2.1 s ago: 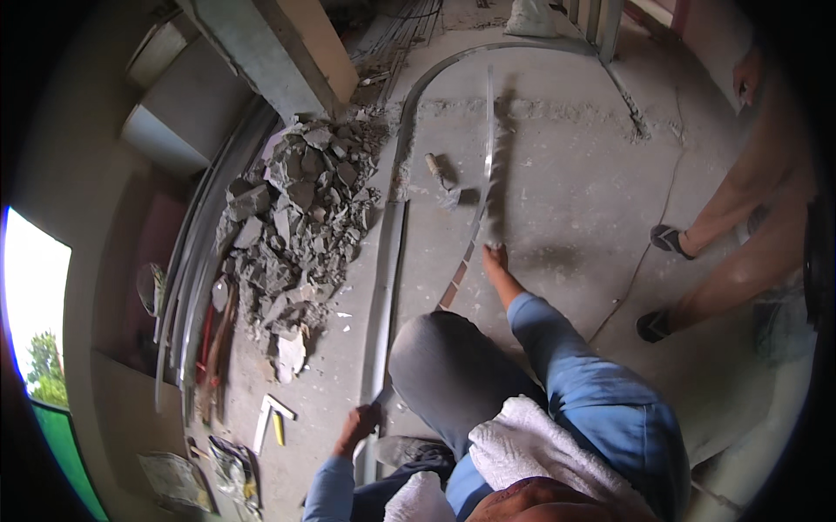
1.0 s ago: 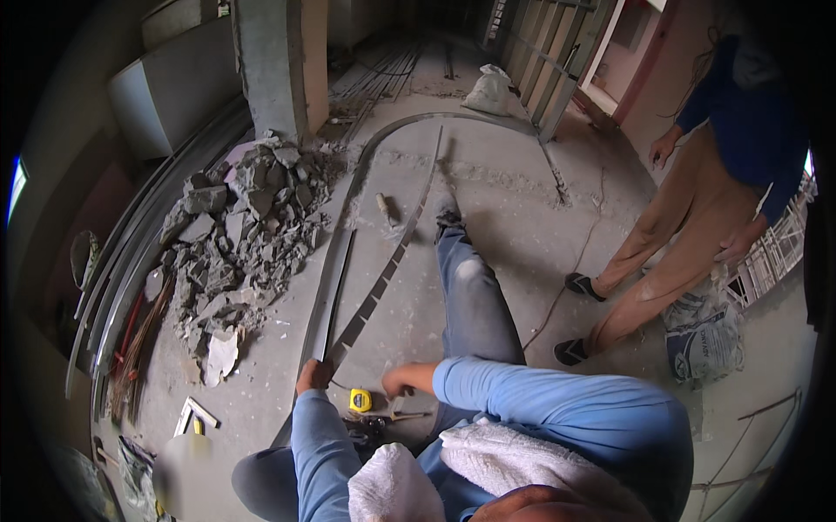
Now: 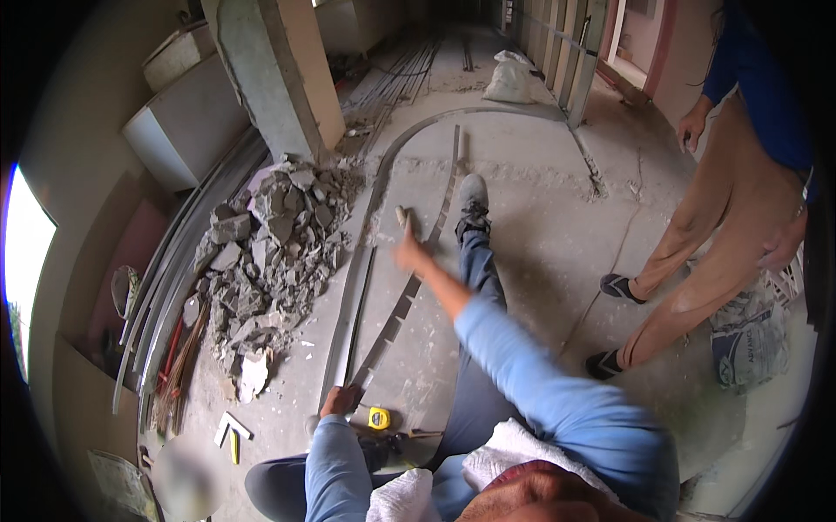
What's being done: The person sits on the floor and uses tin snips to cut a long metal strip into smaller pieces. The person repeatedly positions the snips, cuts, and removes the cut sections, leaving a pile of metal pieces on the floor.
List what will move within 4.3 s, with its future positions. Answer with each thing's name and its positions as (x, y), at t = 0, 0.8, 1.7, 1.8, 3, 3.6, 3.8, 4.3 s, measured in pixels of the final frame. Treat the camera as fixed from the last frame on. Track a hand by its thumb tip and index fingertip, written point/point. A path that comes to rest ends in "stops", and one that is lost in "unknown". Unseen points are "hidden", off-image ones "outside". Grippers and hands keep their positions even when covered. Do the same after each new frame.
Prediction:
long notched metal strip: (408, 298) (401, 335) (420, 300) (418, 289) (410, 290) (411, 299) (398, 313) (397, 321)
yellow-handled tin snips: (396, 437) (396, 437) hidden hidden hidden (379, 417) (391, 398) (401, 395)
left hand: (356, 385)/(350, 393) (361, 407)/(356, 410) (360, 416)/(371, 408) (351, 412)/(366, 399) (366, 386)/(360, 384) (365, 386)/(364, 385) (357, 394)/(358, 396) (346, 375)/(359, 384)
right hand: (388, 295)/(394, 295) (422, 448)/(426, 432) (402, 449)/(404, 444) (401, 447)/(403, 443) (407, 416)/(410, 417) (387, 432)/(385, 432) (399, 422)/(394, 407) (422, 416)/(421, 402)

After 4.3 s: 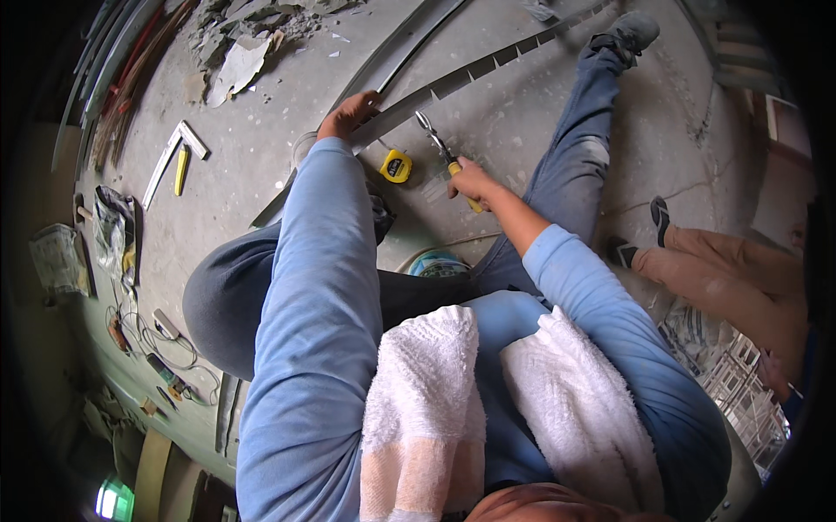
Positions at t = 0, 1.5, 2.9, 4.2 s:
long notched metal strip: (481, 67) (476, 71) outside (458, 7)
yellow-handled tin snips: (447, 157) (471, 147) (451, 157) (451, 157)
left hand: (376, 95)/(382, 113) (312, 184)/(293, 175) (147, 145)/(136, 167) (136, 352)/(130, 374)
right hand: (450, 192)/(452, 172) (446, 161)/(490, 158) outside outside

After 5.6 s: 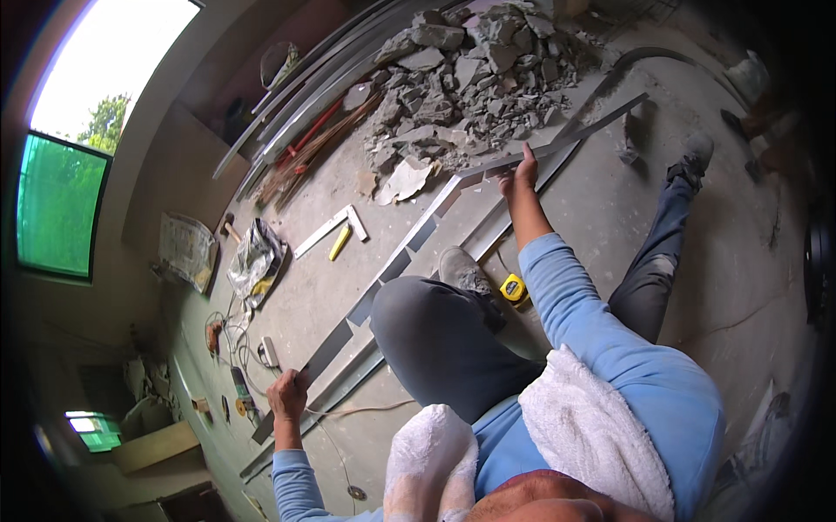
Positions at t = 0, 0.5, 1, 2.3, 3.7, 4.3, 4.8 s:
long notched metal strip: (440, 206) (386, 59) (221, 0) (420, 290) (448, 254) (442, 261) (440, 262)
left hand: (303, 374)/(296, 381) (340, 308)/(339, 307) (241, 115)/(276, 101) (312, 337)/(320, 332) (499, 233)/(500, 213) (499, 222)/(503, 227) (496, 226)/(497, 228)
right hand: (529, 138)/(518, 145) outside unknown

